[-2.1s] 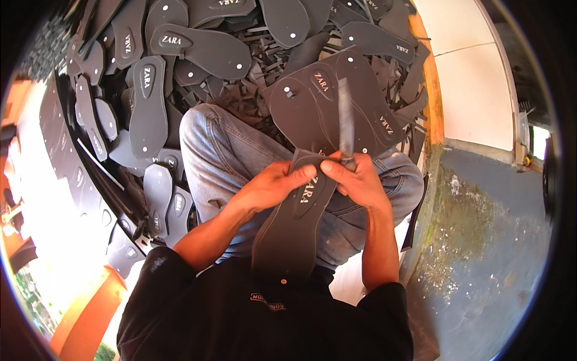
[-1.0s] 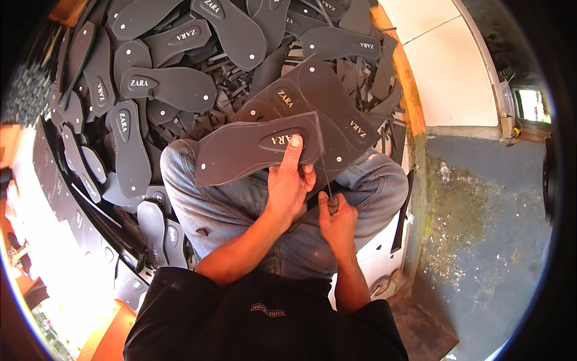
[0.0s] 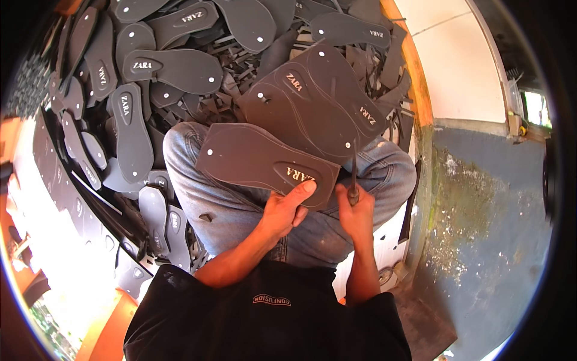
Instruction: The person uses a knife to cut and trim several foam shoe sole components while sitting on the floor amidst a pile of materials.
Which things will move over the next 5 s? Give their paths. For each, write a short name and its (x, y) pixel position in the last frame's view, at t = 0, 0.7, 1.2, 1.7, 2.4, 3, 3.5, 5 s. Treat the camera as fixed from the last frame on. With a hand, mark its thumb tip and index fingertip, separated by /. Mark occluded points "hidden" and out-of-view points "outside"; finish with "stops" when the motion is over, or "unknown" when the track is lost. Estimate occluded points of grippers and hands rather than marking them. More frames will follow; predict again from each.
knife: (354, 173) (317, 190) (329, 192) (314, 219) (307, 212) (289, 191) (280, 183) (288, 185)
dark foam ZARA sole: (267, 166) (251, 178) (245, 187) (250, 190) (245, 186) (240, 184) (235, 186) (258, 238)
left hand: (310, 183)/(311, 182) (294, 211)/(298, 202) (261, 194)/(269, 193) (262, 198)/(271, 197) (264, 197)/(269, 194) (259, 198)/(263, 192) (211, 204)/(232, 187) (250, 208)/(249, 195)
right hand: (339, 186)/(344, 199) (315, 195)/(321, 201) (297, 218)/(302, 226) (310, 222)/(323, 226) (302, 218)/(307, 216) (278, 194)/(286, 195) (268, 182)/(272, 186) (276, 194)/(286, 193)

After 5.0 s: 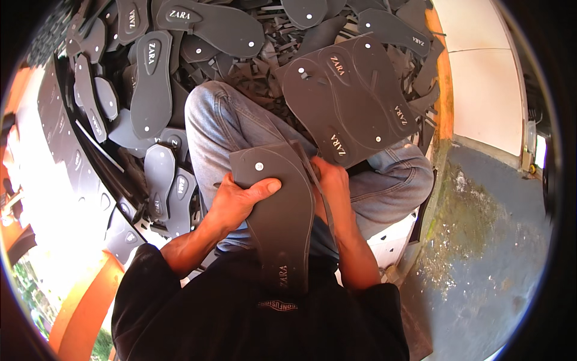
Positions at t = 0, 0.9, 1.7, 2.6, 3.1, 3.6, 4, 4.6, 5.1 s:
knife: (315, 167) (325, 157) (377, 175) (378, 144) (394, 143) (398, 154) (398, 155) (407, 161) (409, 168)
dark foam ZARA sole: (279, 217) (287, 214) (302, 136) (290, 143) (311, 155) outside hidden hidden hidden
dark foam sheet with sole outlines: (345, 97) (345, 97) (345, 97) (345, 97) (345, 97) (345, 97) (345, 97) (352, 94) (328, 90)
left hand: (278, 183)/(276, 170) (302, 189)/(301, 179) (322, 156)/(325, 157) (313, 170)/(313, 172) (248, 100)/(252, 98) outside (289, 112)/(287, 107) (340, 136)/(334, 133) (279, 128)/(295, 129)
right hand: (301, 173)/(311, 175) (315, 156)/(323, 156) (362, 182)/(363, 199) (354, 160)/(343, 161) (368, 167)/(359, 152) (381, 161)/(378, 159) (381, 162)/(381, 161) (386, 164)/(384, 162) (389, 167)/(386, 164)

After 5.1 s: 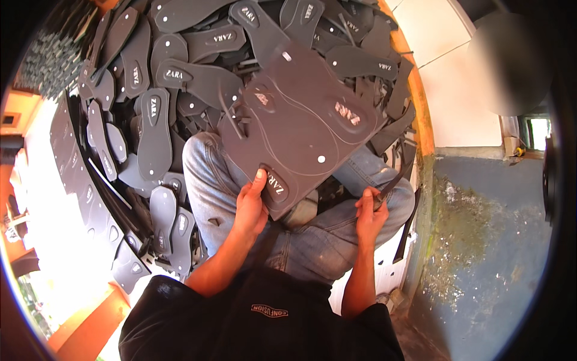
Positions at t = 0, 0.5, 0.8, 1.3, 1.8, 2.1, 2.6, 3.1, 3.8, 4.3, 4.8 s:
knife: (388, 188) (347, 221) (328, 244) (326, 243) (320, 239) (319, 236) (313, 232) hidden hidden hidden hidden
dark foam sheet with sole outlines: (296, 129) (296, 156) (299, 168) (293, 167) (282, 162) (281, 162) (283, 163) (284, 163) (291, 164) stops
left hand: (259, 167)/(274, 167) (273, 185)/(281, 192) (279, 196)/(284, 204) (279, 199)/(285, 209) (275, 201)/(281, 215) (276, 201)/(281, 216) (275, 201)/(280, 217) (280, 198)/(285, 217) (299, 198)/(304, 218) (296, 197)/(301, 216) (287, 198)/(293, 219)
right hand: (367, 190)/(366, 188) (329, 239)/(331, 245) (321, 257)/(330, 267) (321, 252)/(326, 261) (314, 241)/(320, 248) (311, 235)/(316, 239) (304, 230)/(305, 220) (294, 221)/(295, 207) (291, 212)/(295, 209) (281, 199)/(283, 200) (276, 181)/(278, 185)

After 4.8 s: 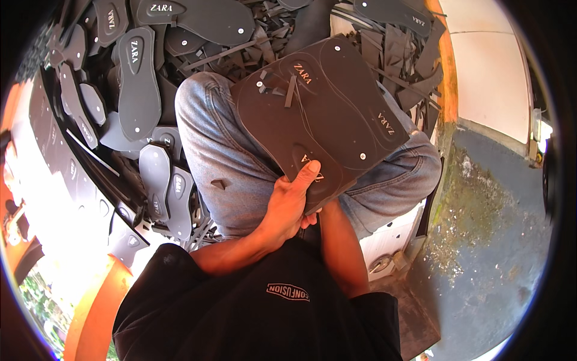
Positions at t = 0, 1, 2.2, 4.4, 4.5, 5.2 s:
knife: hidden hidden (323, 131) (351, 152) (350, 149) (335, 185)
dark foam sheet with sole outlines: (320, 119) (311, 123) (338, 88) stops
dark foam ZARA sole: hidden hidden (267, 196) (288, 133) (286, 131) (275, 196)
left hand: (314, 159)/(317, 183) (297, 164)/(300, 193) (236, 125)/(256, 125) (329, 170)/(327, 169) (328, 171)/(326, 170) (266, 126)/(280, 132)
right hand: (296, 135)/(296, 139) (295, 116)/(296, 126) (291, 166)/(291, 169) (344, 152)/(347, 158) (343, 149)/(345, 155) (321, 182)/(328, 188)

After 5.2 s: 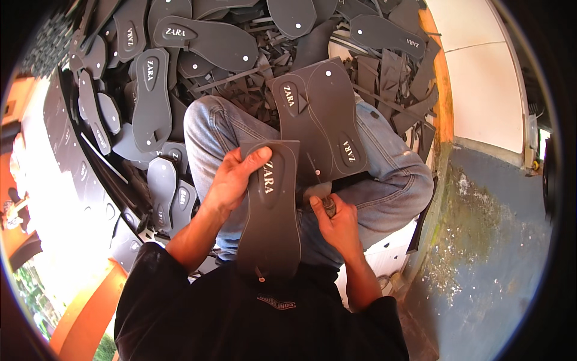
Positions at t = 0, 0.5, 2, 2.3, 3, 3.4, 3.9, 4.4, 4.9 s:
knife: (328, 204) (328, 174) (357, 186) (356, 166) (350, 218) (344, 214) (354, 185) (365, 180) (401, 198)
dark foam sheet with sole outlines: (320, 120) (320, 120) (320, 120) (320, 120) (320, 120) (320, 120) (320, 120) (332, 126) (305, 107)
dark foam ZARA sole: (270, 210) (288, 227) (299, 139) (292, 151) (295, 170) (287, 171) (264, 80) (252, 38) (243, 8)
left hand: (265, 147)/(277, 153) (302, 176)/(308, 177) (338, 143)/(340, 153) (332, 167)/(334, 169) (315, 199)/(321, 199) (311, 203)/(318, 196) (302, 140)/(300, 118) (300, 134)/(291, 124) (294, 152)/(299, 142)
right hand: (314, 200)/(321, 207) (318, 176)/(327, 183) (349, 192)/(352, 207) (348, 172)/(352, 183) (342, 229)/(346, 239) (340, 227)/(343, 234) (340, 196)/(343, 206) (345, 191)/(345, 204) (368, 192)/(363, 204)

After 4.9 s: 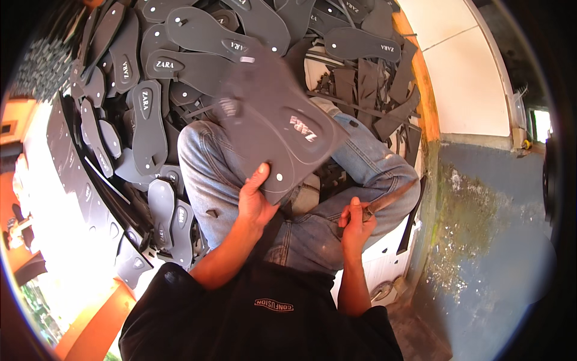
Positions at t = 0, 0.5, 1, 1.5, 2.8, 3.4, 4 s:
knife: (386, 199) (332, 224) (330, 228) (330, 233) (325, 233) (321, 226) (318, 228)
dark foam sheet with sole outlines: (278, 125) (278, 156) (282, 155) (281, 156) (282, 166) (281, 165) (277, 166)
left hand: (273, 167)/(279, 157) (271, 185)/(273, 181) (277, 184)/(281, 183) (274, 184)/(280, 186) (279, 201)/(282, 198) (278, 206)/(280, 197) (276, 207)/(281, 199)
right hand: (351, 198)/(348, 210) (324, 238)/(333, 249) (321, 239)/(330, 251) (321, 240)/(330, 251) (320, 239)/(324, 248) (315, 229)/(318, 233) (310, 221)/(313, 215)

